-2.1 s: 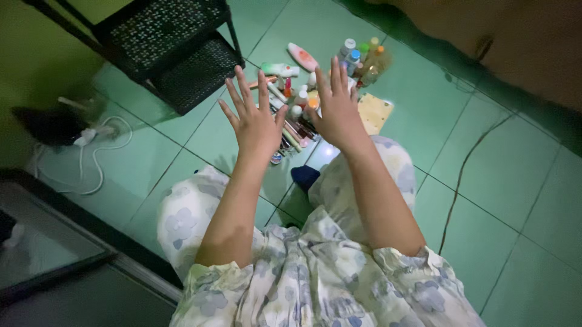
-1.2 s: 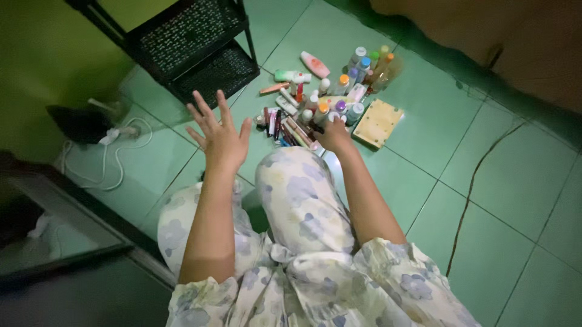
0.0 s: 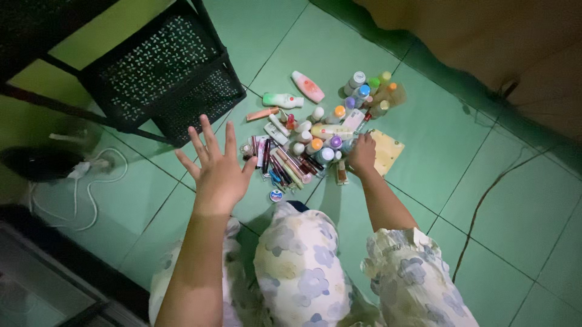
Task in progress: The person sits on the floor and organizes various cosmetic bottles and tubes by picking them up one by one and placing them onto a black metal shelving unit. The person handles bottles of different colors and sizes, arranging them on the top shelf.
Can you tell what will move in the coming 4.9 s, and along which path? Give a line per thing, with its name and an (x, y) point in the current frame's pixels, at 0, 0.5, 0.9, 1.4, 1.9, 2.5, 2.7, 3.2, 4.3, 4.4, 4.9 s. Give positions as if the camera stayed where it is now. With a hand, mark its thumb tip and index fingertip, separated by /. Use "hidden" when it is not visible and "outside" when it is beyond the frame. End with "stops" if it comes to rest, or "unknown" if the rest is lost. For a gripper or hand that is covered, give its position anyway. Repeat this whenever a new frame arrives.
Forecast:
pink bottle with white cap: (303, 138) (307, 130) (309, 129) (276, 127) (126, 123) (114, 108) (78, 126) (46, 137) (156, 119) (183, 124) (173, 131)
left hand: (254, 159)/(227, 122) (276, 152)/(251, 111) (284, 143)/(261, 108) (256, 162)/(213, 119) (164, 143)/(162, 128) (142, 139)/(142, 127) (113, 154)/(95, 144) (94, 165)/(82, 154) (193, 148)/(188, 134) (207, 151)/(210, 141) (232, 168)/(206, 138)
right hand: (354, 145)/(358, 135) (312, 152)/(303, 142) (318, 152)/(307, 142) (297, 115)/(279, 105) (138, 111)/(130, 64) (151, 105)/(149, 109) (109, 31)/(97, 5) outside (190, 122)/(188, 86) (176, 112)/(187, 79) (185, 139)/(184, 119)

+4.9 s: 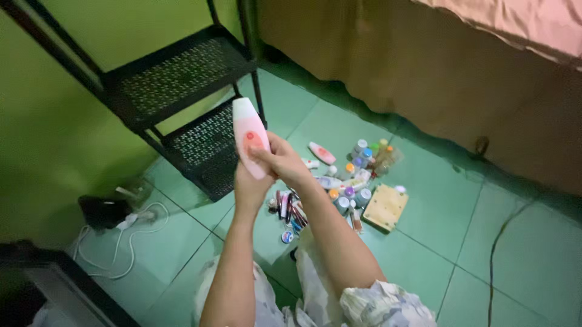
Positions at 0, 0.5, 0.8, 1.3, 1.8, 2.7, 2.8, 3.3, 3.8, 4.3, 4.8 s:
pink bottle with white cap: (251, 138) (275, 137) (282, 142) (290, 151) (272, 146) (164, 61) (154, 50) (123, 52) (119, 52) (118, 52) (107, 56)
left hand: (278, 167)/(262, 150) (275, 159)/(282, 157) (294, 176)/(285, 165) (298, 186)/(291, 178) (291, 171)/(263, 151) (264, 192)/(235, 157) (257, 191)/(227, 160) (234, 195)/(204, 167) (235, 193)/(206, 165) stops
right hand: (253, 147)/(249, 140) (267, 139)/(265, 126) (276, 125)/(269, 131) (285, 121)/(279, 127) (265, 144)/(262, 132) (183, 87)/(183, 55) (173, 74)/(170, 41) (142, 69)/(139, 50) (141, 72)/(137, 55) (137, 73)/(136, 53) (149, 72)/(145, 36)

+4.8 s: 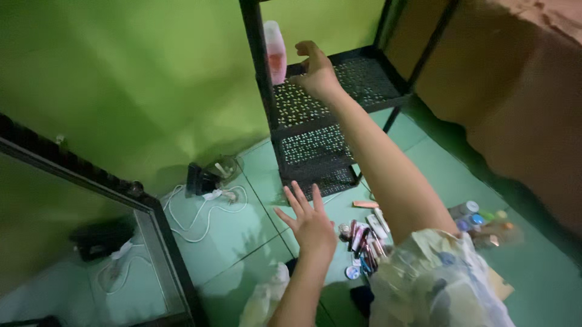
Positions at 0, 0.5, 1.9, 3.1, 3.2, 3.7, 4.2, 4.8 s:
pink bottle with white cap: (418, 198) (418, 198) (410, 185) (418, 171) (418, 163) (361, 154) (367, 187) (340, 177)
left hand: (333, 224)/(312, 186) (340, 224)/(324, 182) (353, 232)/(338, 193) (356, 235)/(335, 198) (355, 234)/(334, 200) (336, 187)/(354, 178) (370, 223)/(344, 180) (362, 208)/(337, 186)
right hand: (290, 79)/(300, 45) (361, 187)/(369, 169) (417, 202)/(416, 195) (413, 187)/(418, 174) (412, 182)/(430, 161) (355, 178)/(366, 163) (362, 194)/(374, 175) (383, 175)/(391, 160)

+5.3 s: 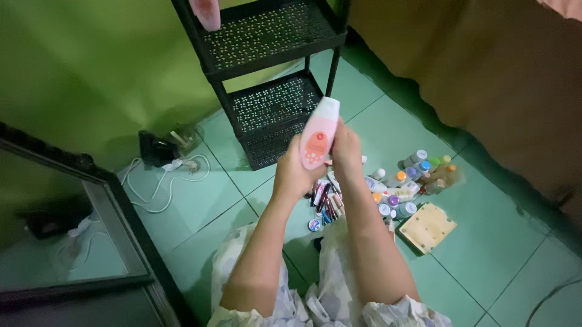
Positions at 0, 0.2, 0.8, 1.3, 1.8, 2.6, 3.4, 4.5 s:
pink bottle with white cap: (319, 134) (295, 122) (315, 124) (309, 119) (306, 27) outside outside outside
left hand: (326, 165)/(310, 140) (316, 149)/(294, 136) (319, 153)/(313, 153) (301, 143)/(306, 146) (298, 157)/(273, 126) (293, 167)/(273, 141) (304, 164)/(285, 144) (305, 164)/(286, 146)
right hand: (337, 118)/(321, 129) (310, 131)/(300, 138) (315, 130)/(315, 117) (304, 139)/(308, 122) (298, 53)/(311, 27) (257, 6)/outside (241, 18)/(249, 4) (236, 16)/(251, 12)

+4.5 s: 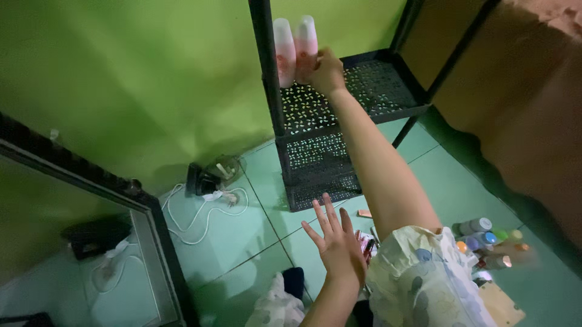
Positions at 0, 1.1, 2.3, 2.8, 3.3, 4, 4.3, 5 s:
pink bottle with white cap: (306, 51) (304, 47) (313, 89) stops
left hand: (358, 233)/(338, 209) (359, 232)/(337, 207) (351, 230)/(333, 197) (431, 262)/(412, 223) (462, 282)/(465, 246) (433, 289)/(439, 246) (424, 293)/(438, 253) (442, 290)/(437, 255)
right hand: (299, 66)/(314, 62) (287, 94)/(293, 84) (364, 205)/(383, 173) (446, 272)/(479, 247) (509, 301)/(548, 288) (467, 316)/(499, 306) (462, 316)/(489, 303) (458, 280)/(476, 266)

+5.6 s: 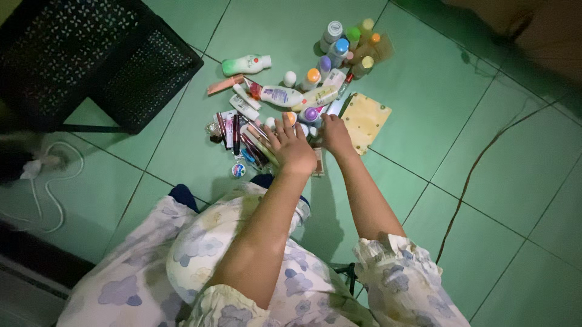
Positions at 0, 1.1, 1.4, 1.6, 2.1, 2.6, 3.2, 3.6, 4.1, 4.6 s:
yellow milk cleanser bottle: (317, 97) (317, 97) (317, 97) (313, 103) (321, 108) (315, 121) (50, 305) (12, 326) outside outside
left hand: (308, 148)/(294, 122) (316, 149)/(297, 120) (317, 148)/(297, 122) (317, 149)/(298, 122) (317, 148)/(299, 122) (324, 163)/(295, 131) (165, 231)/(147, 196) (145, 248)/(109, 217) (127, 236)/(90, 202) (115, 184)/(28, 160)
right hand: (322, 131)/(323, 115) (312, 131)/(313, 115) (330, 109)/(335, 91) (321, 103)/(335, 80) (331, 98)/(335, 95) (328, 131)/(325, 120) (162, 231)/(149, 206) (136, 242)/(128, 210) (114, 230)/(109, 201) outside

